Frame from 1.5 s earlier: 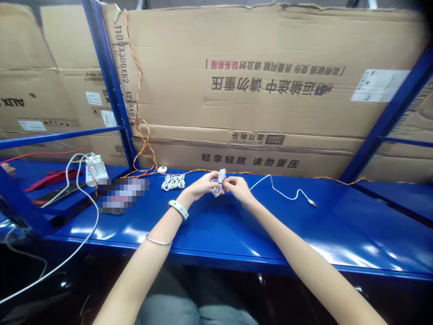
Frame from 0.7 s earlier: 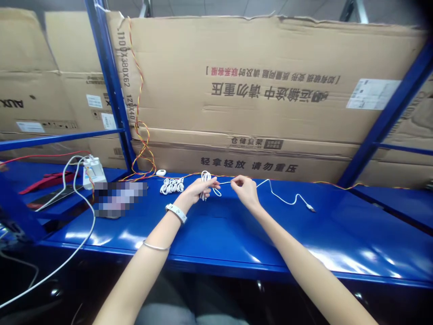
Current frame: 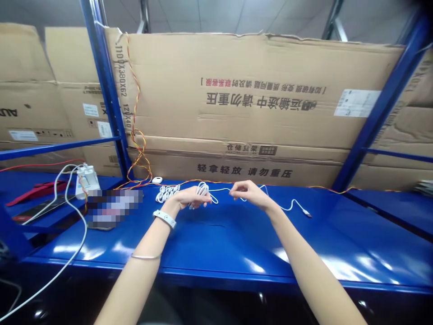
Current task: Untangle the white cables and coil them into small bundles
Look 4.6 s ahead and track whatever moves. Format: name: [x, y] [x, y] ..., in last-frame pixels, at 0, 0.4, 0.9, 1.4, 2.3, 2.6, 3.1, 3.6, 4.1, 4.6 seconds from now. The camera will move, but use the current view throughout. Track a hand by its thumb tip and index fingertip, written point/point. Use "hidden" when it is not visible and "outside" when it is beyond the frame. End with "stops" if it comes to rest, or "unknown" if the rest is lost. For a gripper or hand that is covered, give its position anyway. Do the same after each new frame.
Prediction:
white cable: [204, 192] [206, 197] [202, 194] [200, 188] [212, 193] [215, 185] [235, 191] [248, 196] [238, 195] [251, 198]
black twist tie: [229, 193] [229, 207] [221, 222] [218, 225] stops
left hand: [213, 200]/[210, 203] [209, 211]/[205, 212] [208, 203]/[205, 205] [197, 176]/[205, 184] [206, 180]/[214, 187] [199, 183]/[201, 183] [202, 193]/[197, 183] [196, 196]/[200, 193] [181, 189]/[183, 187] [181, 193]/[180, 190]
right hand: [231, 193]/[231, 197] [231, 207]/[231, 210] [231, 222]/[226, 227] [217, 210]/[218, 211] [214, 199]/[216, 198] [230, 185]/[232, 184] [274, 179]/[274, 179] [305, 204]/[307, 207] [269, 188]/[267, 187] [206, 199]/[203, 200]

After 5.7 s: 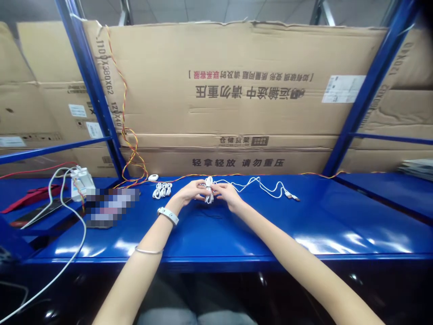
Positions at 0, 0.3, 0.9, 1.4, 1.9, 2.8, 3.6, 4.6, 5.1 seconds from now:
white cable: [209, 190] [209, 189] [210, 192] [206, 187] [206, 186] [198, 184] [207, 186] [209, 186] [215, 184]
black twist tie: [209, 189] [209, 188] [210, 190] [209, 187] [209, 186] [212, 200] [209, 220] stops
left hand: [214, 193]/[213, 186] [210, 192]/[213, 182] [214, 193]/[219, 184] [210, 182]/[211, 187] [210, 180]/[217, 184] [200, 174]/[205, 179] [203, 173]/[215, 181] [198, 174]/[205, 176] [198, 180]/[201, 178]
right hand: [210, 186]/[209, 189] [210, 186]/[208, 186] [210, 188]/[211, 194] [210, 187]/[208, 189] [210, 186]/[211, 188] [216, 199]/[213, 199] [213, 185]/[215, 186] [222, 181]/[221, 183] [239, 175]/[241, 174]

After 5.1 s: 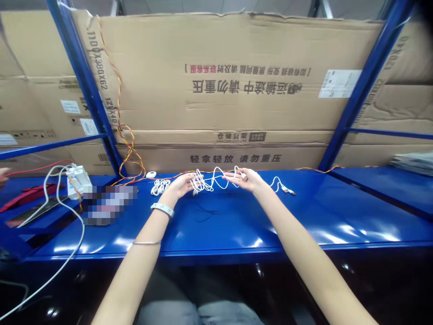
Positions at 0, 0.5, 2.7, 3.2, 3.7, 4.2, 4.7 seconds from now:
white cable: [213, 180] [228, 180] [251, 181] [247, 184] stops
left hand: [196, 177]/[199, 174] [193, 176]/[195, 175] [184, 172]/[184, 169] [185, 171]/[190, 168] [189, 186]/[193, 184] [179, 183]/[183, 180] [167, 185]/[169, 181]
right hand: [237, 171]/[239, 169] [297, 168]/[303, 165] unknown

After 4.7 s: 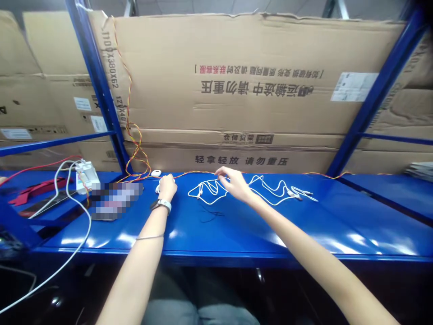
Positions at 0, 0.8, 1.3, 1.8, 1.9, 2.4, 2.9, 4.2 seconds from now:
white cable: [169, 185] [213, 181] [212, 183] [212, 184] [212, 185] [194, 177] [204, 184] [191, 179]
black twist tie: hidden [213, 181] [212, 183] [213, 184] [214, 184] [224, 178] [220, 175] [213, 209]
left hand: [172, 184]/[174, 180] [213, 183]/[212, 175] [214, 188]/[215, 178] unknown
right hand: [222, 176]/[216, 176] [212, 181]/[211, 182] [212, 183]/[211, 186] [215, 184]/[212, 186] [215, 185]/[212, 188] [226, 179]/[224, 182] [223, 175]/[223, 177] [217, 207]/[219, 209]

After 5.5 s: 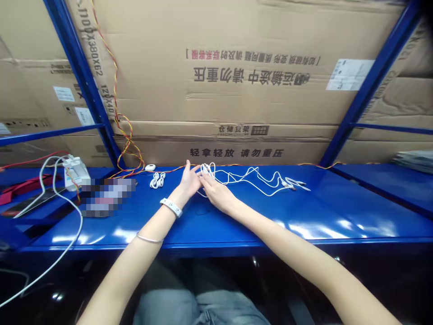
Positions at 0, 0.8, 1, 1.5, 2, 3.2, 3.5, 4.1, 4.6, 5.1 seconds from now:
white cable: [206, 174] [218, 168] [220, 168] [248, 173] [246, 178] [252, 177] hidden hidden hidden hidden
white cable: [161, 180] [161, 180] [161, 180] [161, 180] [161, 180] [178, 167] [206, 170] [208, 169] [198, 168] [211, 164]
left hand: [190, 160]/[204, 164] [202, 173]/[198, 164] [199, 176]/[195, 166] [186, 167]/[182, 163] [183, 174]/[186, 170] [177, 171]/[180, 166] [205, 172]/[203, 165] [213, 175]/[214, 168] [208, 170]/[204, 171] [218, 168]/[214, 168]
right hand: [206, 187]/[196, 177] [247, 156]/[247, 152] [259, 153]/[260, 149] unknown

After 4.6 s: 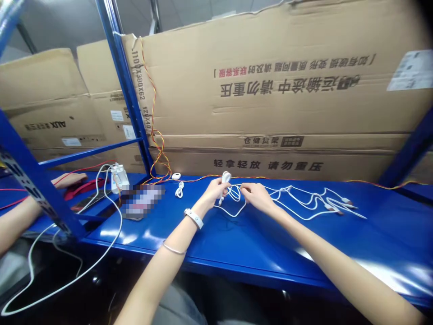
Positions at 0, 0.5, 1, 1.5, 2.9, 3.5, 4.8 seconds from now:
white cable: [224, 185] [234, 183] [234, 177] [238, 183] [188, 202] [202, 209] [223, 199]
black twist tie: [237, 186] [240, 192] [249, 203] [245, 201] [238, 193] [228, 209] hidden
left hand: [232, 184]/[228, 185] [244, 183]/[239, 183] [244, 177]/[240, 176] [247, 186]/[240, 187] [203, 192]/[194, 197] [213, 204]/[214, 208] [225, 186]/[228, 187]
right hand: [244, 190]/[245, 197] [241, 194]/[242, 199] [251, 206]/[248, 206] [246, 203]/[244, 201] [237, 194]/[240, 207] [229, 207]/[230, 213] [229, 203]/[227, 203]

